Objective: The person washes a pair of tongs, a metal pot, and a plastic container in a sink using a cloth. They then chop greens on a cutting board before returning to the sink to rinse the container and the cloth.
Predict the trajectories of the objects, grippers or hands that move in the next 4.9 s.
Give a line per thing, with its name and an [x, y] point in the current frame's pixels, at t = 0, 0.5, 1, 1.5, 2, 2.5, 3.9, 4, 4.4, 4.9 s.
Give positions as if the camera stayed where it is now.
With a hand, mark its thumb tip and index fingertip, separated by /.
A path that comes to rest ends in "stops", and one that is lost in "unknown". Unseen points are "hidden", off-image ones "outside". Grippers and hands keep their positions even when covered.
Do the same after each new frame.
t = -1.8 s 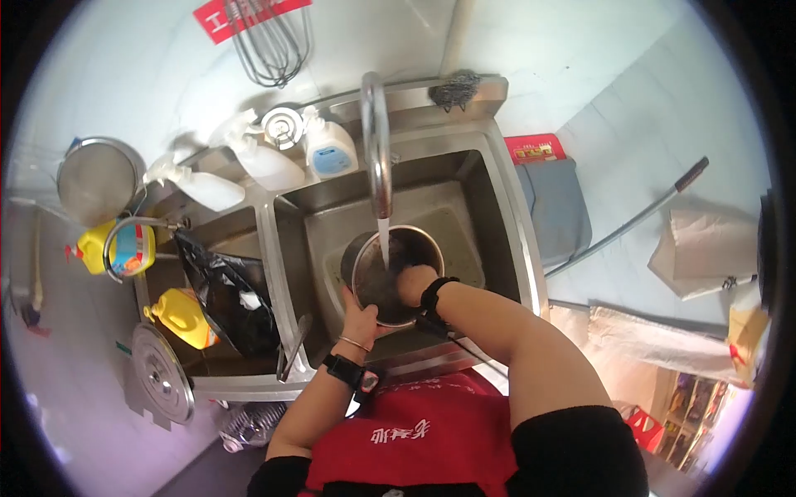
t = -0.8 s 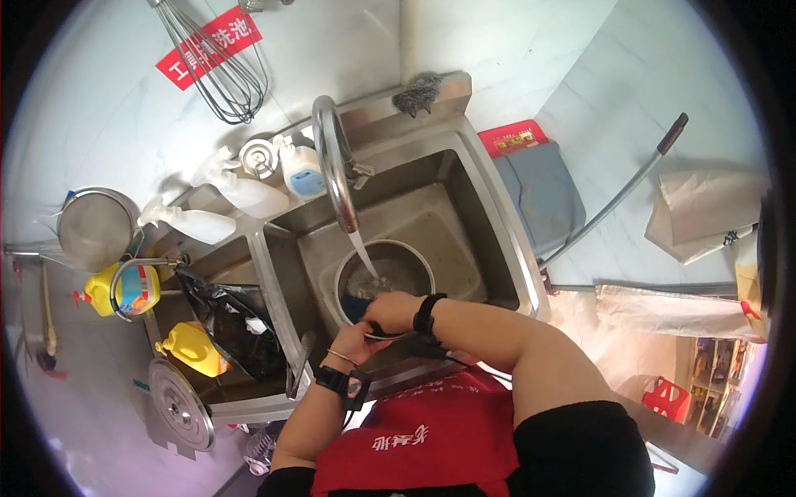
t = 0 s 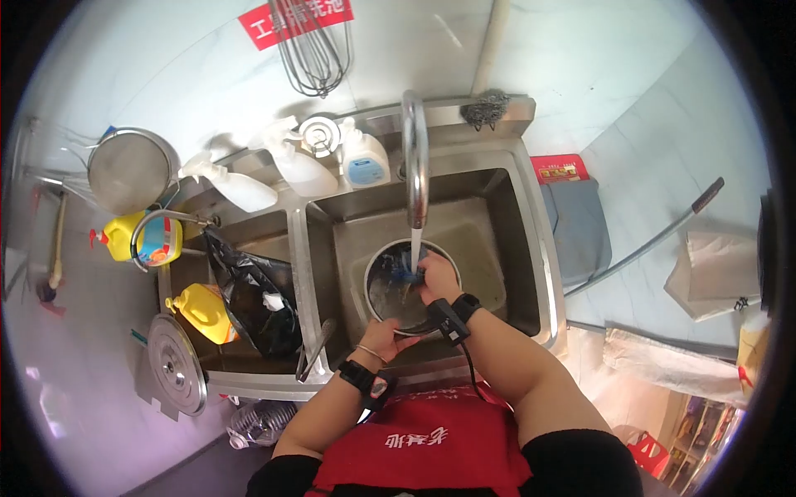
stainless steel pot: [412, 286] [408, 287] [407, 292] [404, 293] [407, 297] [405, 287] [297, 238] [294, 240] [349, 252] [414, 247]
blue dishcloth: [408, 270] [379, 296] [386, 302] [400, 308] [400, 306] [379, 288] [460, 315] [464, 312] [507, 296] [508, 303]
left hand: [400, 321]/[410, 313] [397, 327]/[403, 321] [392, 330]/[398, 318] [386, 331]/[384, 311] [387, 329]/[363, 310] [386, 328]/[383, 308] [309, 287]/[251, 278] [304, 283]/[245, 281] [343, 301]/[304, 274] [405, 289]/[414, 282]
right hand: [418, 261]/[410, 249] [385, 303]/[368, 294] [405, 306]/[398, 299] [410, 310]/[407, 307] [415, 308]/[414, 307] [378, 310]/[366, 300] [472, 324]/[466, 322] [477, 322]/[472, 320] [524, 306]/[518, 305] [528, 317]/[523, 316]

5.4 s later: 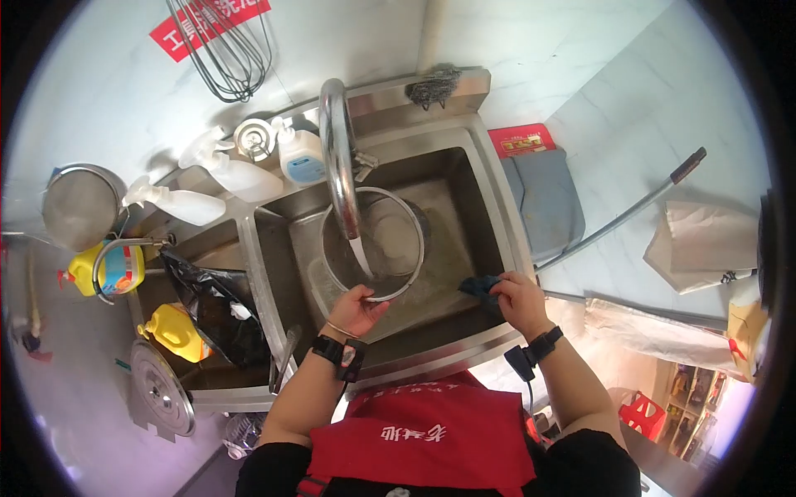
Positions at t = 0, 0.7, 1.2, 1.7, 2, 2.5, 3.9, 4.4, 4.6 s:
stainless steel pot: [374, 244] [406, 259] [416, 278] [433, 297] [433, 298] [419, 295] [355, 277] [338, 280] [336, 279]
blue dishcloth: [480, 288] [493, 221] [504, 213] stops
left hand: [367, 289]/[380, 288] [387, 304]/[400, 302] [396, 318]/[407, 315] [403, 321]/[411, 318] [404, 322]/[411, 319] [390, 321]/[398, 318] [347, 321]/[314, 281] [316, 321]/[287, 288] [308, 321]/[283, 291]
right hand: [504, 294]/[497, 292] [516, 208]/[506, 203] [438, 238]/[418, 213] [398, 267]/[394, 257] [399, 270]/[394, 257] [386, 267]/[378, 259] [384, 179]/[378, 172] [371, 168]/[364, 158] [371, 159]/[366, 157]

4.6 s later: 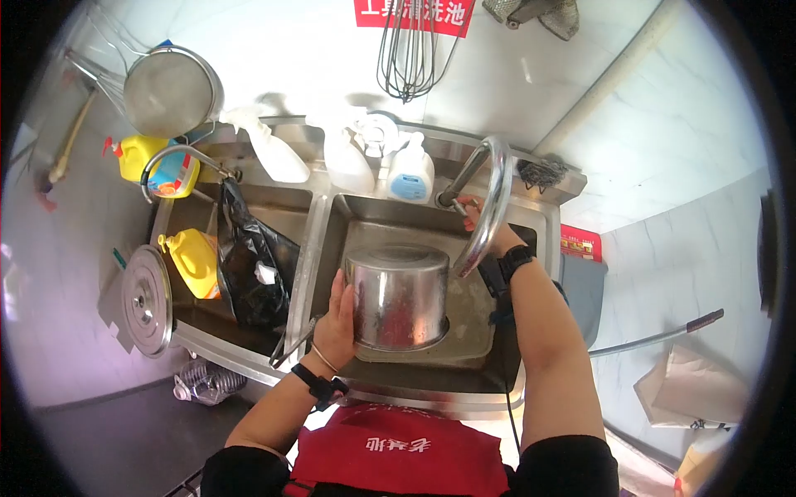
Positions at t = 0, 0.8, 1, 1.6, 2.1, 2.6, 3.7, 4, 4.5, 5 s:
stainless steel pot: [398, 297] [431, 330] [458, 331] [504, 367] [507, 401] outside outside stops
metal tongs: [292, 344] [292, 344] [292, 344] [293, 342] [309, 350] [450, 495] outside outside outside outside
left hand: [351, 320]/[348, 285] [377, 357]/[380, 325] [351, 367]/[354, 338] [284, 365]/[278, 357] [290, 390]/[288, 372] outside/[425, 495] outside outside outside outside
right hand: [465, 207]/[460, 203] [450, 355]/[457, 341] [490, 353]/[487, 341] [533, 410]/[526, 392] [516, 439]/[522, 425] outside outside outside outside outside

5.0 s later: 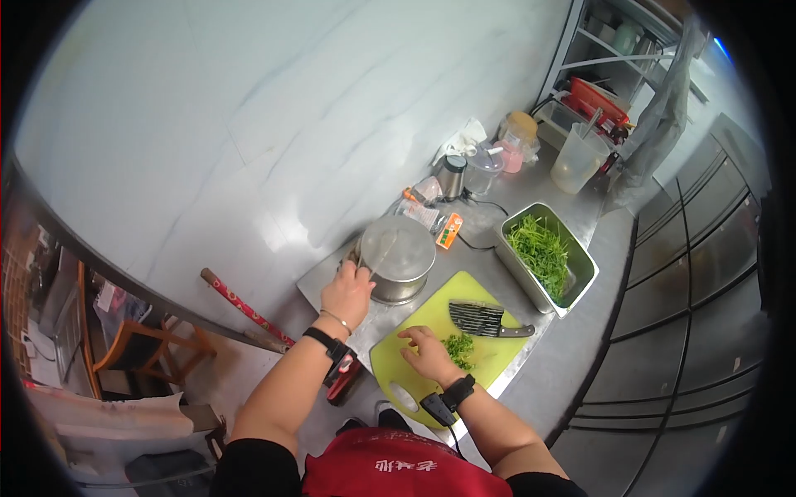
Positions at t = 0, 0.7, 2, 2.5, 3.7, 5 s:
metal tongs: [371, 257] [397, 253] hidden hidden hidden hidden
left hand: [373, 286]/[364, 280] [376, 303]/[364, 279] outside unknown
right hand: [404, 353]/[402, 336] [403, 360]/[399, 346] outside outside outside outside

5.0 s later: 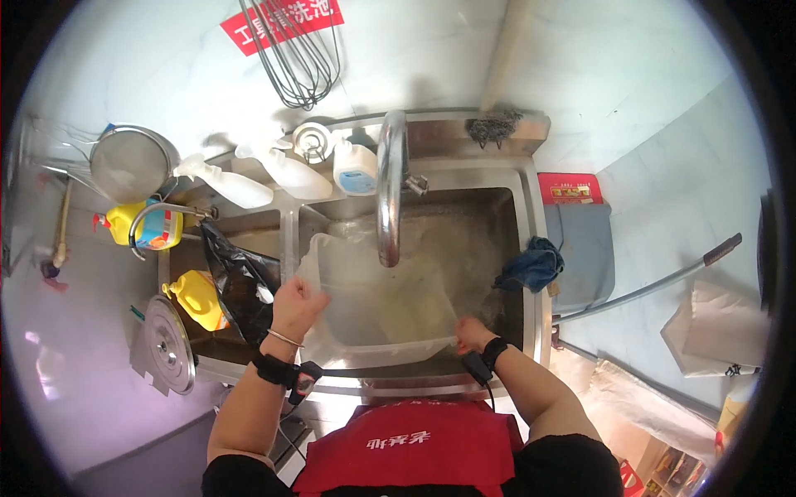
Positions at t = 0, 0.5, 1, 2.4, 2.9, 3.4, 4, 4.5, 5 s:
blue dishcloth: [532, 266] [532, 266] [532, 266] [508, 279] [411, 276] [417, 329] [370, 363] [426, 283] [410, 315]
clear plastic container: [377, 302] [358, 307] [338, 304] [376, 313] [376, 324] [377, 317] [388, 314] stops
left hand: [323, 295]/[313, 293] [341, 246]/[343, 246] [316, 262]/[310, 273] [318, 349]/[307, 346] [333, 357]/[314, 363] [346, 352]/[324, 359] [342, 348]/[323, 354] [345, 348]/[325, 354] [350, 344]/[329, 351]
right hand: [454, 337]/[454, 336] [422, 353]/[427, 356] [413, 348]/[412, 345] [522, 272]/[515, 266] [425, 285]/[417, 277] [418, 327]/[417, 321] [366, 360]/[357, 354] [431, 290]/[424, 282] [417, 317]/[412, 307]

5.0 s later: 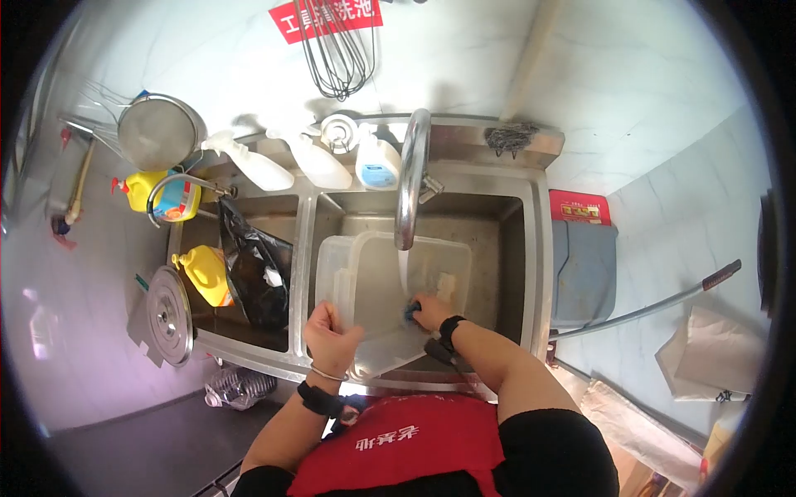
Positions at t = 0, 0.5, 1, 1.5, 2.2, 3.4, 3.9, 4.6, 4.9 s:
blue dishcloth: [413, 312] [434, 262] [355, 276] [358, 368] [428, 277] hidden [434, 267] [371, 335] [428, 285]
clear plastic container: [393, 299] [400, 312] [405, 311] [391, 304] [389, 315] [392, 302] [406, 315] [395, 303] [393, 308]
left hand: [355, 326]/[334, 329] [359, 335]/[348, 331] [369, 334]/[361, 317] [348, 331]/[334, 333] [352, 339]/[333, 339] [357, 338]/[341, 338] [371, 344]/[350, 346] [353, 329]/[333, 332] [355, 336]/[333, 339]
right hand: [420, 314]/[416, 304] [432, 263]/[433, 256] [353, 280]/[349, 265] [354, 359]/[335, 351] [438, 296]/[432, 290] [342, 326]/[332, 310] [430, 276]/[433, 260] [382, 342]/[367, 341] [425, 297]/[420, 292]

